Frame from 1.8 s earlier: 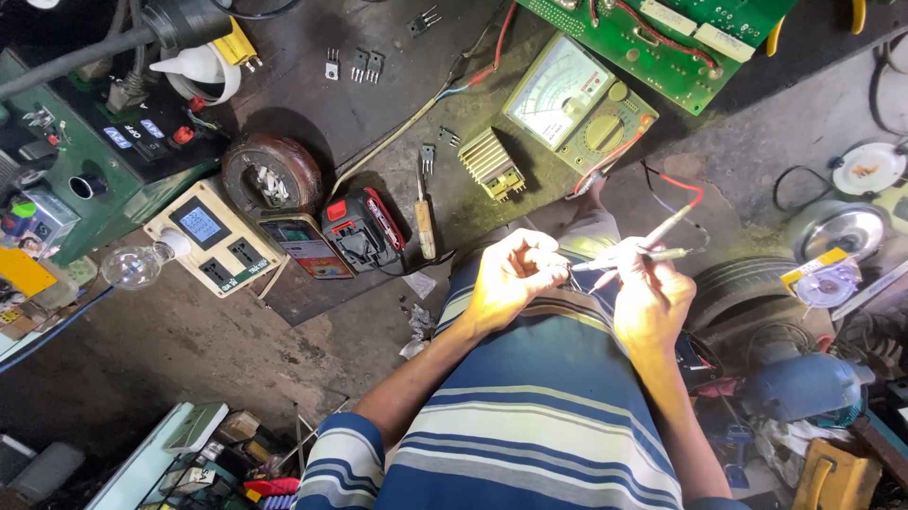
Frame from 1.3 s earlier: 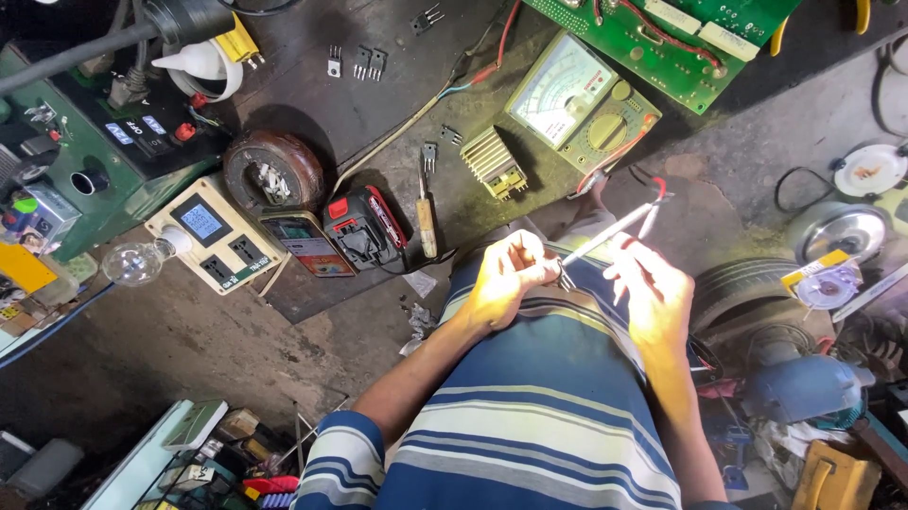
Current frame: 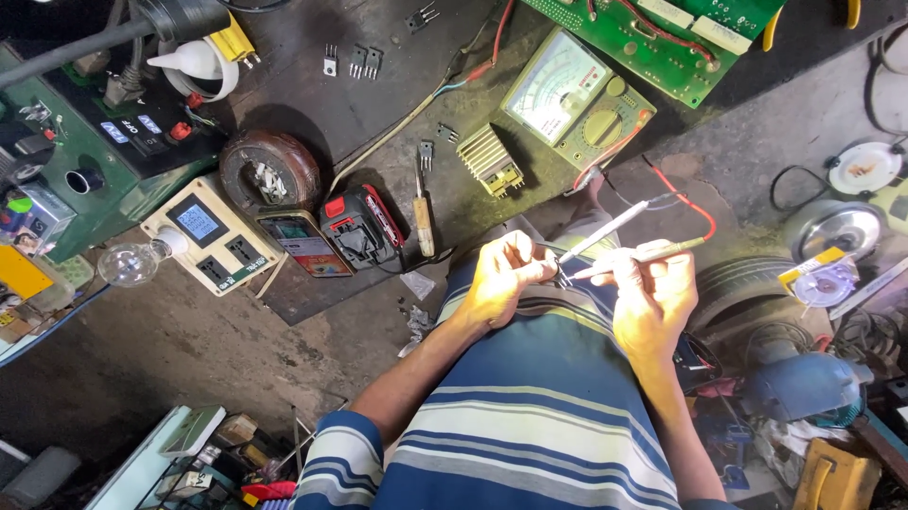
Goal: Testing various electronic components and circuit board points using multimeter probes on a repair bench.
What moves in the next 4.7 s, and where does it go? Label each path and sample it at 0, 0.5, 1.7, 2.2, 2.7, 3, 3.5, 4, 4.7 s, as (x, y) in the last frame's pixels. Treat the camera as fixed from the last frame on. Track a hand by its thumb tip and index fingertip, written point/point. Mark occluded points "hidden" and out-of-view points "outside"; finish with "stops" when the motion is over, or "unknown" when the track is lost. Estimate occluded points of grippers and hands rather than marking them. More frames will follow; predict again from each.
multimeter probe with red lead: (638, 259) (636, 262) (637, 258) (654, 249) (644, 253) (631, 252) (638, 267) (635, 264) (619, 268)
multimeter probe with black lead: (603, 231) (604, 232) (618, 242) (640, 238) (629, 243) (622, 241) (631, 248) (625, 247) (608, 250)
black three-legged transistor: (559, 272) (559, 274) (557, 263) (467, 200) (368, 106) stops
black three-legged transistor: (426, 152) (426, 152) (426, 152) (426, 152) (426, 152) (459, 184) (529, 253) (546, 269) (550, 275)
left hand: (559, 266)/(532, 259) (557, 267)/(532, 257) (564, 269)/(541, 260) (460, 197)/(458, 194) (387, 132)/(386, 114) (423, 159)/(428, 135) (535, 257)/(536, 237) (544, 272)/(543, 252) (546, 275)/(545, 270)
right hand: (622, 253)/(634, 249) (613, 256)/(631, 251) (641, 249)/(646, 254) (659, 248)/(658, 237) (646, 254)/(642, 244) (633, 255)/(633, 247) (646, 265)/(642, 260) (622, 263)/(618, 258) (593, 265)/(595, 256)

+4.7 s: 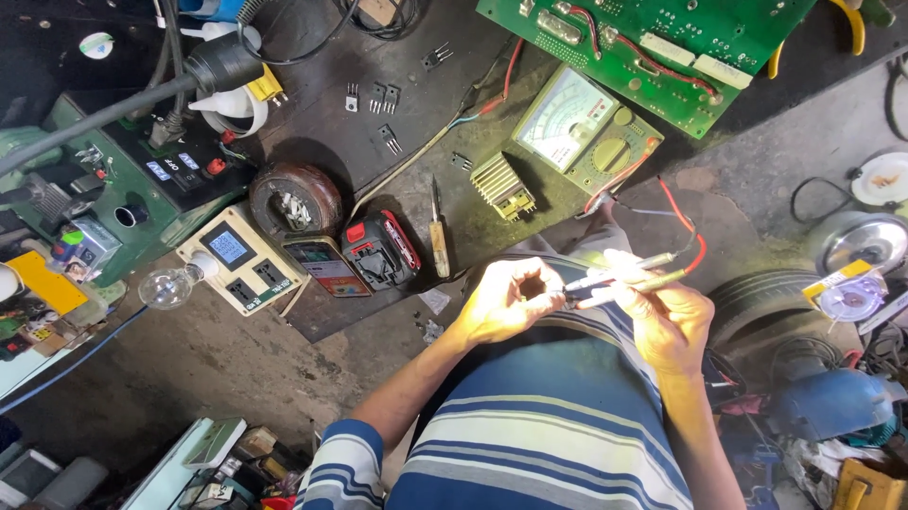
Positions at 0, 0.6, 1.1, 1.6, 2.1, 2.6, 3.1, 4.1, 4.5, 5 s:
multimeter probe with red lead: (631, 289) (631, 293) (627, 291) (636, 289) (637, 286) (637, 288) (627, 298) (649, 275) (654, 279) (640, 276)
multimeter probe with black lead: (620, 272) (604, 247) (604, 248) (605, 247) (605, 248) (606, 251) (604, 248) (646, 259) (650, 270) (638, 272)
black three-legged transistor: (563, 295) (557, 289) (558, 289) (559, 288) (560, 289) (560, 292) (561, 291) (580, 302) stops
left hand: (560, 295)/(559, 290) (549, 279)/(557, 279) (552, 282)/(559, 282) (552, 281)/(557, 281) (552, 282)/(558, 281) (554, 286)/(559, 285) (556, 283)/(560, 282) (577, 300)/(581, 296) (585, 305)/(581, 298) (578, 302)/(575, 300)
right hand: (605, 286)/(607, 277) (611, 286)/(617, 286) (611, 286)/(618, 284) (614, 280)/(619, 277) (618, 277)/(622, 270) (618, 277)/(619, 273) (608, 287)/(611, 286) (660, 273)/(644, 273) (650, 267)/(640, 280) (631, 271)/(627, 270)

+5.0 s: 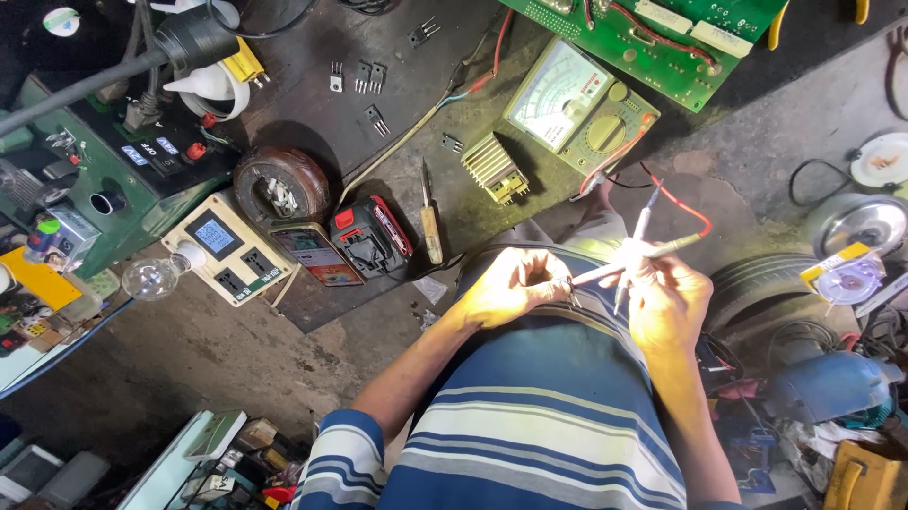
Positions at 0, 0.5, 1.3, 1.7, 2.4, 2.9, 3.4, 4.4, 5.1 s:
multimeter probe with red lead: (636, 259) (611, 223) (621, 237) (624, 235) (626, 241) (634, 231) (644, 238) (660, 242) (647, 247)
multimeter probe with black lead: (633, 255) (644, 266) (636, 261) (634, 262) (631, 256) (639, 243) (649, 252) (666, 258) (649, 264)
black three-legged transistor: (570, 289) (566, 277) (568, 283) (570, 282) (566, 281) (510, 242) (465, 210) stops
black three-legged transistor: (421, 34) (421, 34) (421, 34) (421, 34) (421, 34) (421, 34) (421, 34) (561, 262) (563, 268)
left hand: (572, 287)/(569, 285) (558, 271)/(558, 267) (568, 276)/(566, 273) (569, 274)/(566, 271) (557, 284)/(558, 282) (458, 212)/(455, 208) (420, 56)/(405, 25) (568, 275)/(564, 243) (564, 275)/(568, 261)
right hand: (626, 254)/(622, 253) (630, 269)/(656, 233) (619, 254)/(637, 251) (616, 255)/(629, 250) (618, 258)/(616, 243) (630, 244)/(628, 233) (640, 251)/(636, 249) (655, 249)/(652, 249) (637, 256)/(631, 253)

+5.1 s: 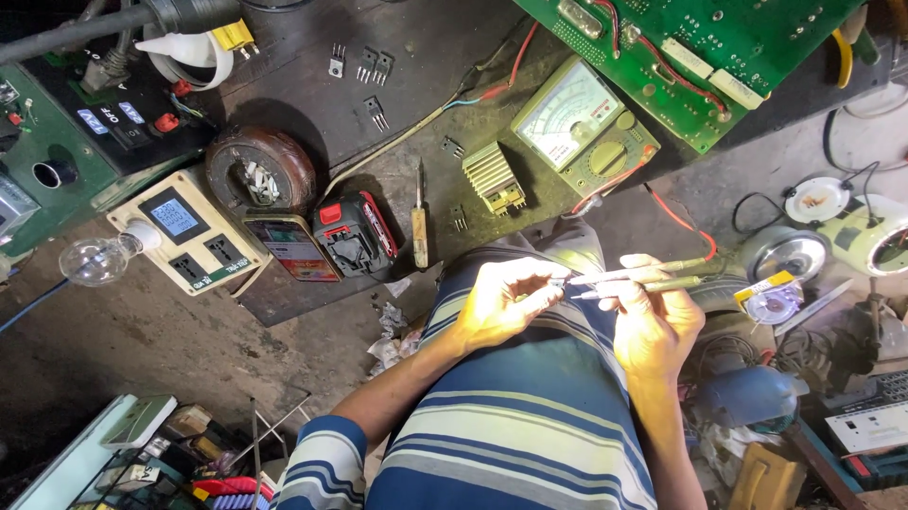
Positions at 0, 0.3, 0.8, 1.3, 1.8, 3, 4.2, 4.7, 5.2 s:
multimeter probe with red lead: (638, 272) (631, 275) (625, 276) (617, 261) (615, 263) (616, 264) (634, 271) (630, 273) (640, 289)
multimeter probe with black lead: (638, 289) (631, 293) (626, 297) (646, 294) (627, 293) (619, 299) (629, 279) (616, 267) (602, 249)
left hand: (556, 292)/(562, 278) (558, 295)/(558, 291) (557, 297)/(554, 292) (548, 295)/(554, 298) (551, 297)/(550, 299) (556, 293)/(555, 297) (563, 293)/(562, 294) (559, 295)/(557, 303) (554, 282)/(553, 287)
right hand: (627, 279)/(623, 277) (617, 282)/(615, 279) (612, 287)/(607, 285) (634, 285)/(629, 283) (613, 287)/(611, 285) (594, 290)/(600, 293) (623, 271)/(613, 276) (602, 271)/(607, 260) (633, 290)/(668, 251)

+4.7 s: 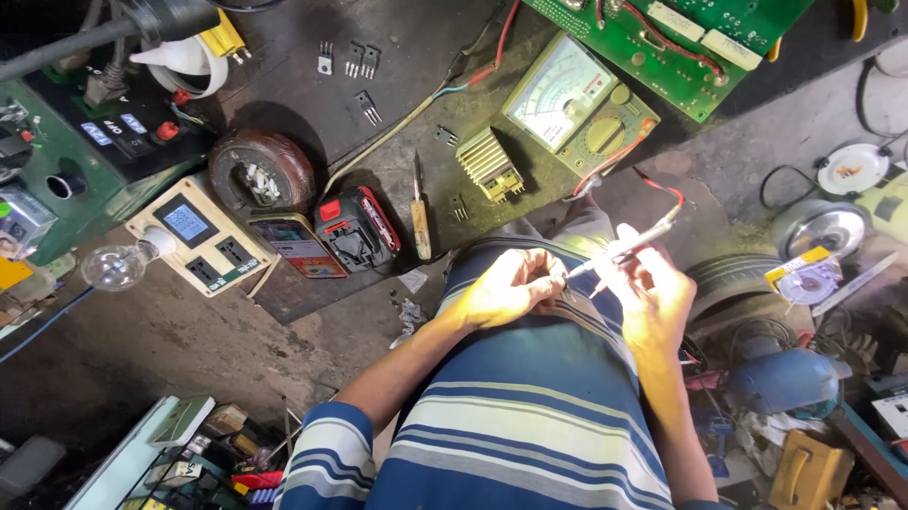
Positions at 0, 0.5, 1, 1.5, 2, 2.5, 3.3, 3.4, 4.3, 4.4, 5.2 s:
multimeter probe with red lead: (636, 255) (647, 271) (621, 271) (655, 265) (647, 267) (653, 268) (637, 279) (637, 279) (647, 274) stops
multimeter probe with black lead: (620, 249) (606, 232) (623, 255) (606, 243) (608, 241) stops
left hand: (563, 281)/(563, 289) (558, 269)/(558, 273) (572, 284)/(568, 290) (559, 269)/(556, 277) (561, 271)/(558, 279) (559, 270)/(560, 273) stops
right hand: (606, 255)/(611, 243) (639, 273)/(675, 230) (611, 264)/(606, 263) (642, 261)/(640, 251) (612, 261)/(627, 254) (614, 261)/(635, 256) (585, 276)/(607, 268) (584, 275)/(606, 268) (596, 268)/(620, 261) (596, 268)/(619, 261) (588, 268)/(612, 260)

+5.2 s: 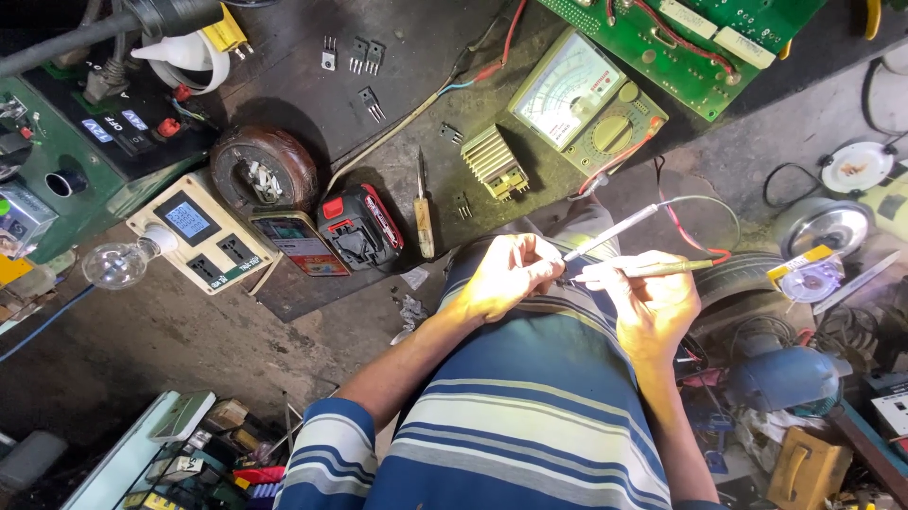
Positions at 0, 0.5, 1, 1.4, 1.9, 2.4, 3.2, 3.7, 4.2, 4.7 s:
multimeter probe with red lead: (648, 271) (647, 272) (645, 268) (645, 267) (661, 261) (653, 261) (640, 262) (629, 248) stops
multimeter probe with black lead: (613, 231) (613, 229) (611, 229) (612, 228) (614, 231) (636, 242) (622, 258) (632, 252) (629, 262) (627, 260)
right hand: (591, 265)/(616, 257) (588, 266)/(610, 257) (588, 263)/(609, 256) (593, 263)/(613, 253) (629, 252)/(634, 249) (627, 251)/(628, 251) (614, 260)/(613, 259) (611, 262)/(621, 248) (599, 259)/(613, 249) (599, 260)/(616, 248)

